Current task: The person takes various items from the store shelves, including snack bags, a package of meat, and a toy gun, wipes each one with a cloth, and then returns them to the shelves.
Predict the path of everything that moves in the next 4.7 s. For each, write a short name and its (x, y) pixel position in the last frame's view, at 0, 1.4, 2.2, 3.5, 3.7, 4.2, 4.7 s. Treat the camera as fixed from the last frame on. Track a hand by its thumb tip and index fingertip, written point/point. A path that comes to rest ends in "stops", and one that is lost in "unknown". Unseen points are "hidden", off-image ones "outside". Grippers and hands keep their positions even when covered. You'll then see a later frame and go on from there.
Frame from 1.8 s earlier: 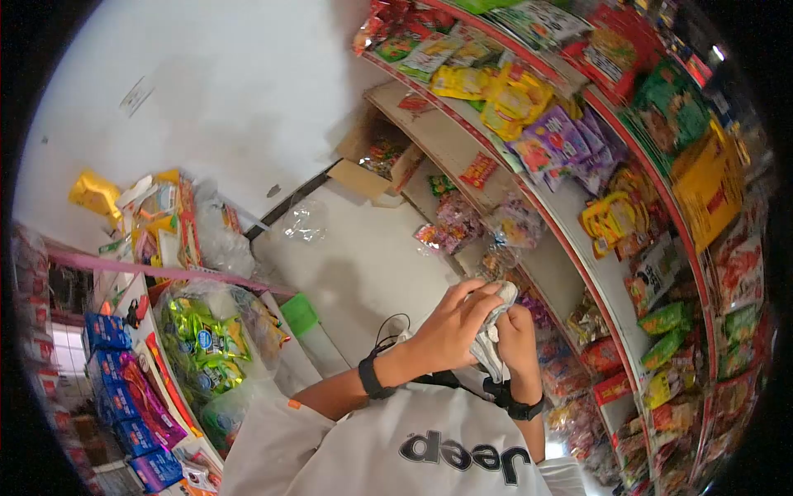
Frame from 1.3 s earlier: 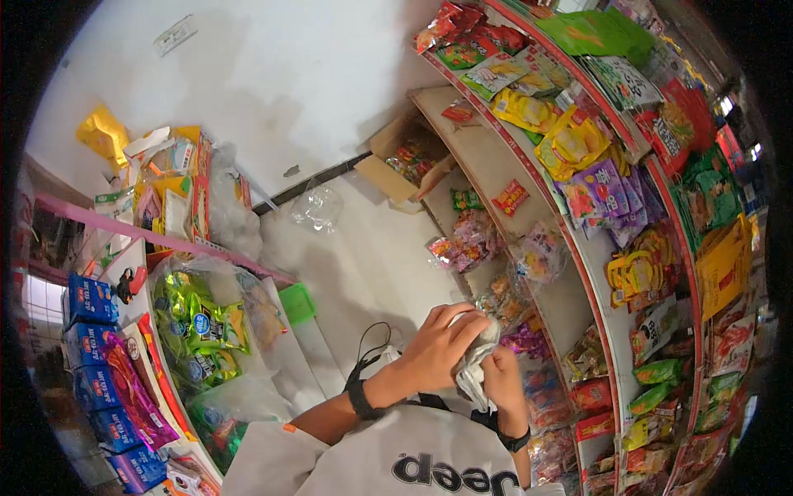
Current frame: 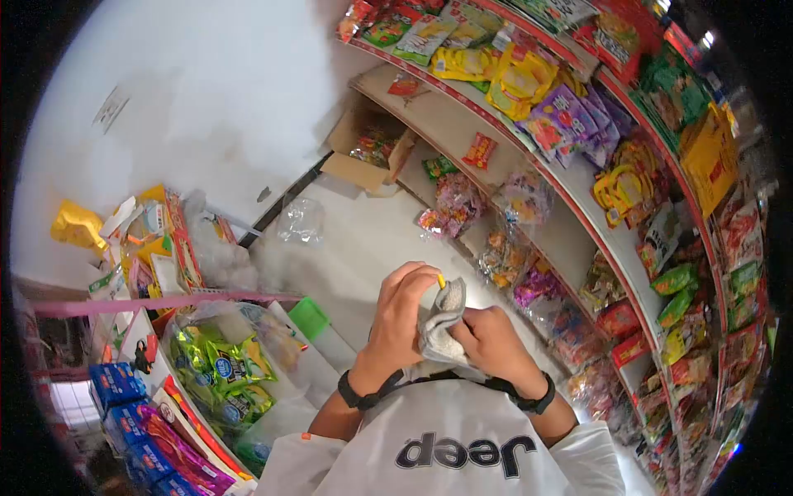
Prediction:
off-white cloth: (444, 325) (563, 367) (653, 409) (661, 380) (652, 382) (619, 380) (586, 334)
cigarette with yellow filter: (441, 281) hidden (668, 385) hidden hidden hidden hidden
left hand: (457, 323)/(441, 278) (569, 376)/(579, 338) (652, 409)/(673, 391) (656, 379)/(652, 371) (656, 381)/(653, 378) (627, 363)/(620, 363) (594, 343)/(581, 337)
right hand: (454, 323)/(458, 330) (562, 362)/(551, 361) (651, 408)/(655, 392) (659, 391)/(672, 379) (646, 387)/(660, 368) (624, 365)/(623, 357) (587, 337)/(578, 336)

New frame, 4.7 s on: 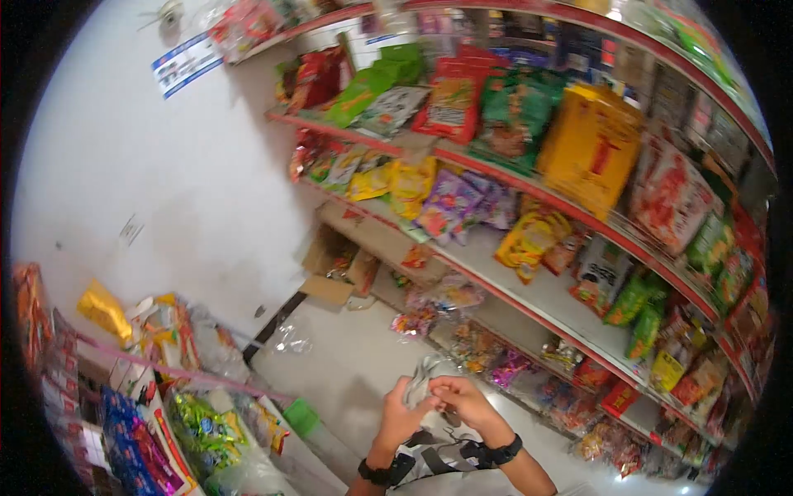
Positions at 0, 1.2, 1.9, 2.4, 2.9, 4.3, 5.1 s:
off-white cloth: (429, 387) (293, 345) (283, 282) (268, 233) (265, 214) (238, 234) (217, 252)
cigarette with yellow filter: hidden hidden hidden (249, 235) hidden (227, 226) (210, 250)
left hand: (434, 394)/(423, 390) (280, 344)/(266, 331) (258, 290)/(264, 295) (246, 234)/(253, 235) (262, 216)/(259, 208) (235, 235)/(223, 221) (220, 253)/(205, 246)
right hand: (434, 390)/(427, 391) (299, 346)/(296, 340) (282, 276)/(283, 273) (268, 238)/(270, 229) (263, 215)/(264, 217) (235, 231)/(237, 235) (216, 254)/(220, 255)

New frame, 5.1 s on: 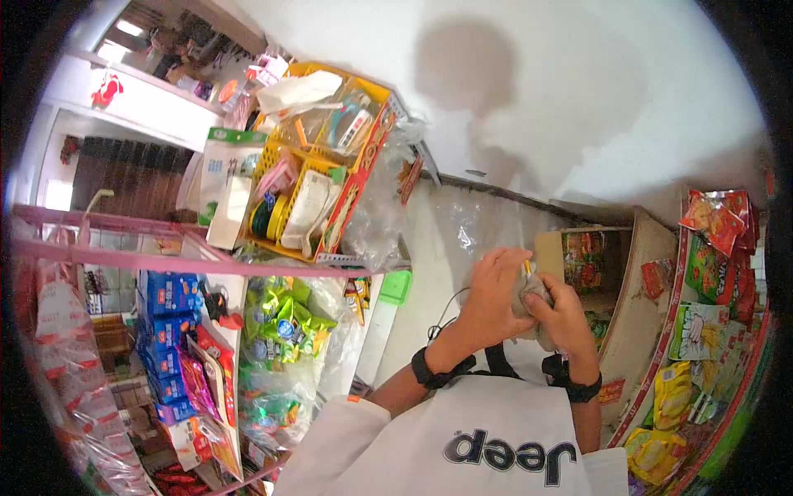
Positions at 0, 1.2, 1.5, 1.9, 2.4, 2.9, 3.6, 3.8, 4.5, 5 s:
off-white cloth: (532, 301) (421, 272) (403, 249) (402, 246) (433, 214) (441, 192) (383, 190) (380, 184) (381, 183) (379, 193)
cigarette with yellow filter: (528, 269) (401, 243) hidden hidden hidden (438, 151) (377, 152) (375, 147) (378, 148) (375, 155)
left hand: (531, 313)/(530, 254) (428, 285)/(402, 244) (399, 250)/(366, 215) (417, 249)/(370, 218) (446, 223)/(401, 179) (280, 223)/(262, 216) (275, 222)/(247, 220) (273, 226)/(245, 222) (274, 218)/(248, 221) (276, 220)/(251, 220)
right hand: (526, 296)/(528, 285) (413, 267)/(422, 267) (391, 242)/(397, 244) (370, 230)/(380, 231) (412, 191)/(426, 199) (430, 158)/(447, 169) (368, 159)/(385, 168) (366, 154)/(381, 164) (366, 152)/(379, 161) (364, 162)/(377, 168)

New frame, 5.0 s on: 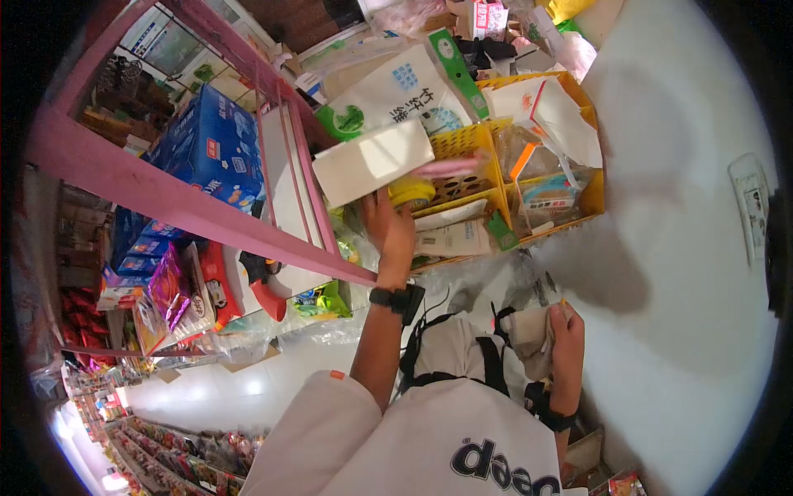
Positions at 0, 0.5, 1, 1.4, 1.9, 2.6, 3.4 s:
off-white cloth: (530, 337) (525, 337) (521, 335) (517, 335) (516, 351) (499, 364) (469, 385)
cigarette with yellow filter: (564, 305) (559, 306) (554, 306) (548, 307) (537, 317) (523, 332) (479, 343)
left hand: (407, 207)/(383, 179) (414, 211)/(411, 187) (404, 214)/(397, 193) (507, 282)/(503, 253) (533, 329)/(545, 311) (515, 333)/(521, 322) (469, 320)/(461, 321)
right hand: (554, 307)/(548, 305) (550, 307)/(542, 305) (543, 310)/(541, 303) (539, 311)/(535, 308) (539, 317)/(533, 325) (516, 337)/(513, 334) (484, 366)/(490, 365)

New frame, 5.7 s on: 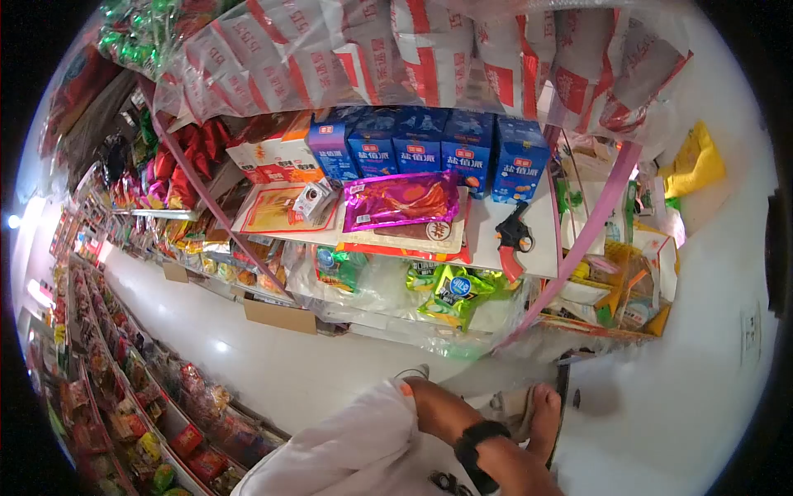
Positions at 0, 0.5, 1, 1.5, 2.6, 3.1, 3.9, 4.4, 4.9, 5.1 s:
off-white cloth: (512, 410) (526, 395) (507, 407) (500, 424) (374, 364) (363, 341) (380, 340) (398, 318) (383, 296) (383, 285)
cigarette with yellow filter: hidden hidden (519, 369) (535, 373) hidden hidden hidden hidden hidden hidden
bunch of small white sachets: (315, 200) (315, 200) (315, 200) (315, 200) (322, 197) (350, 284) (400, 302) (416, 275) (414, 243) (415, 227)
purple meat package: (401, 200) (401, 200) (401, 200) (401, 200) (401, 200) (401, 200) (401, 200) (401, 200) (396, 192) (388, 183)
flat beige and red snack packs: (409, 236) (409, 236) (409, 236) (409, 236) (409, 236) (409, 236) (409, 236) (409, 236) (391, 226) (377, 211)
left hand: outside (524, 366)/(528, 367) (527, 374)/(537, 386) (525, 378)/(535, 355) (328, 208)/(319, 173) (352, 291)/(355, 258) (299, 232)/(295, 213) (301, 239)/(296, 212) (288, 229)/(292, 217) (289, 232)/(293, 225)
right hand: (539, 388)/(532, 396) (564, 379)/(549, 371) (525, 400)/(525, 377) (524, 400)/(519, 396) (371, 355)/(379, 339) (355, 321)/(369, 294) (400, 312)/(414, 294) (419, 285)/(421, 265) (414, 254)/(416, 241) (413, 237)/(413, 225)

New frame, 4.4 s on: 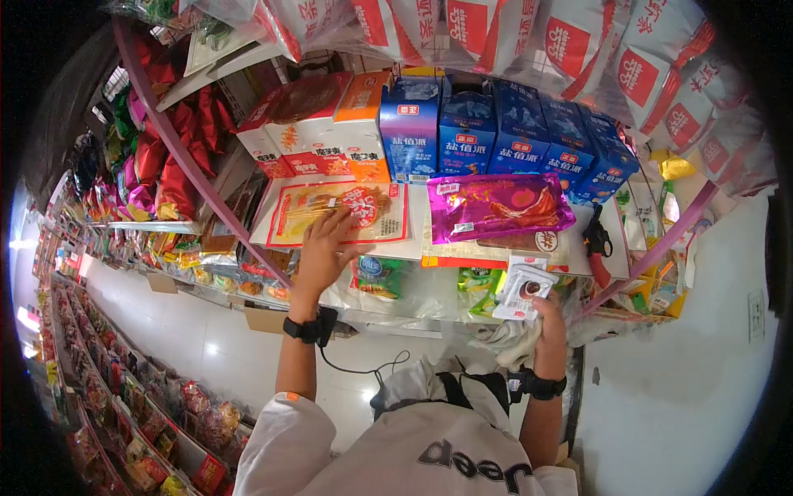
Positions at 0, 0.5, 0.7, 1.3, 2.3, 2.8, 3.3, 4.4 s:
off-white cloth: (511, 340) (503, 320) (508, 310) (547, 309) (531, 317) (534, 328) (511, 314) (499, 344)
bunch of small white sachets: (524, 290) (533, 258) (539, 241) (543, 244) (527, 258) (524, 266) (479, 226) (410, 198)
flat yellow snack pack with red border: (338, 213) (338, 209) (341, 218) (447, 236) (509, 250) stops
purple meat package: (499, 207) (501, 196) (498, 186) (499, 188) (514, 199) stops
flat beige and red snack packs: (498, 249) (492, 235) (485, 219) (497, 224) (575, 238) stops
left hand: (367, 253)/(355, 217) (346, 240)/(353, 224) (351, 244)/(357, 235) (490, 277)/(497, 265) (509, 291)/(509, 241) (497, 284)/(530, 234) (459, 246)/(458, 193) (408, 224)/(402, 172)
right hand: (535, 303)/(526, 279) (544, 274)/(531, 254) (551, 256)/(532, 237) (563, 252)/(542, 237) (537, 261)/(525, 257) (537, 267)/(524, 264) (513, 256)/(516, 235) (490, 298)/(503, 261)

